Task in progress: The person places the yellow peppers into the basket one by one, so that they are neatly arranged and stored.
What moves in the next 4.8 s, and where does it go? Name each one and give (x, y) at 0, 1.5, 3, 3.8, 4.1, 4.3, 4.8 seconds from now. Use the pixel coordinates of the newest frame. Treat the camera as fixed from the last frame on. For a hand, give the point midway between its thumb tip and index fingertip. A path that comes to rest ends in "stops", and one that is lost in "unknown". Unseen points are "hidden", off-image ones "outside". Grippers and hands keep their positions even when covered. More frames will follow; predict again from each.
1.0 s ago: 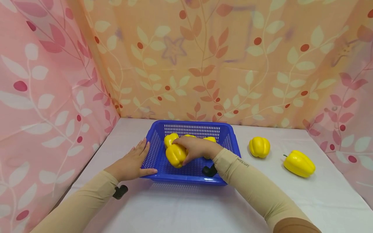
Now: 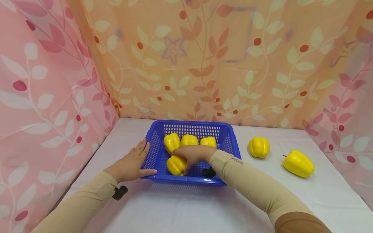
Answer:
right hand: (175, 166) (174, 163) (178, 155) (196, 147) (205, 145) (211, 143) (225, 139)

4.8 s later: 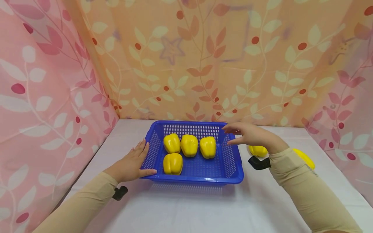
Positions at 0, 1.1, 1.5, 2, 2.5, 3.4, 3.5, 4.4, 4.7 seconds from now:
right hand: (224, 138) (256, 138) (260, 138) (261, 139) (260, 142) (259, 145) stops

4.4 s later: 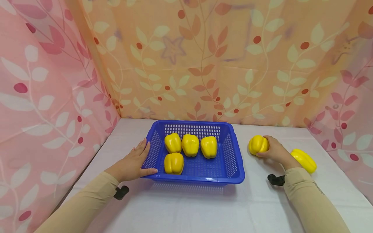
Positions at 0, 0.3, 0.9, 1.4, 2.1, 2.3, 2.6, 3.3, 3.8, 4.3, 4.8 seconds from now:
yellow bell pepper: (259, 146) (258, 146) (257, 140) (256, 135) (244, 128) (239, 128) (229, 130) (208, 137) (200, 144) (196, 150) (194, 156)
right hand: (261, 146) (260, 146) (259, 140) (256, 135) (245, 128) (239, 128) (229, 130) (209, 136) (200, 144) (196, 150) (194, 155)

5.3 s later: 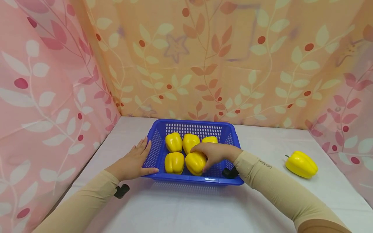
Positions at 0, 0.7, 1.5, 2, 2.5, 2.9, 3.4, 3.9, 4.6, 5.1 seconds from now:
right hand: (195, 163) (197, 167) (196, 166) (196, 165) (198, 164) (201, 158) (204, 154) (210, 149) (226, 144) (242, 139)

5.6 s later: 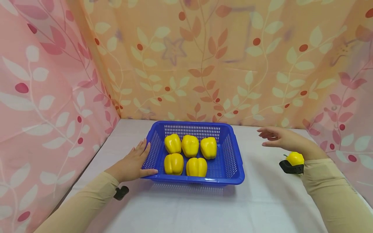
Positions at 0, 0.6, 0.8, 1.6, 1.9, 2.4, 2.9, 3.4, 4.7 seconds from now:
long yellow bell pepper: (295, 160) (295, 160) (295, 160) (295, 160) (299, 163) (295, 163) (294, 164) (294, 162) (284, 154)
right hand: (260, 139) (281, 145) (287, 146) (294, 152) (295, 156) (295, 159) (297, 162) (297, 164) (287, 154)

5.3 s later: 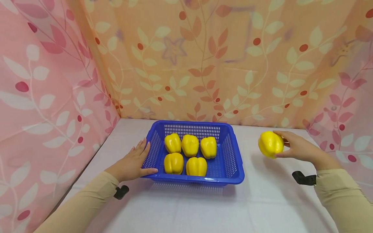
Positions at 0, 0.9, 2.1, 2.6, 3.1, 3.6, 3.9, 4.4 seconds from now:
long yellow bell pepper: (271, 144) (244, 138) (216, 149) (213, 154) (214, 157) (212, 159) (211, 160) (213, 164)
right hand: (274, 145) (245, 138) (217, 149) (214, 153) (214, 156) (212, 158) (211, 159) (213, 164)

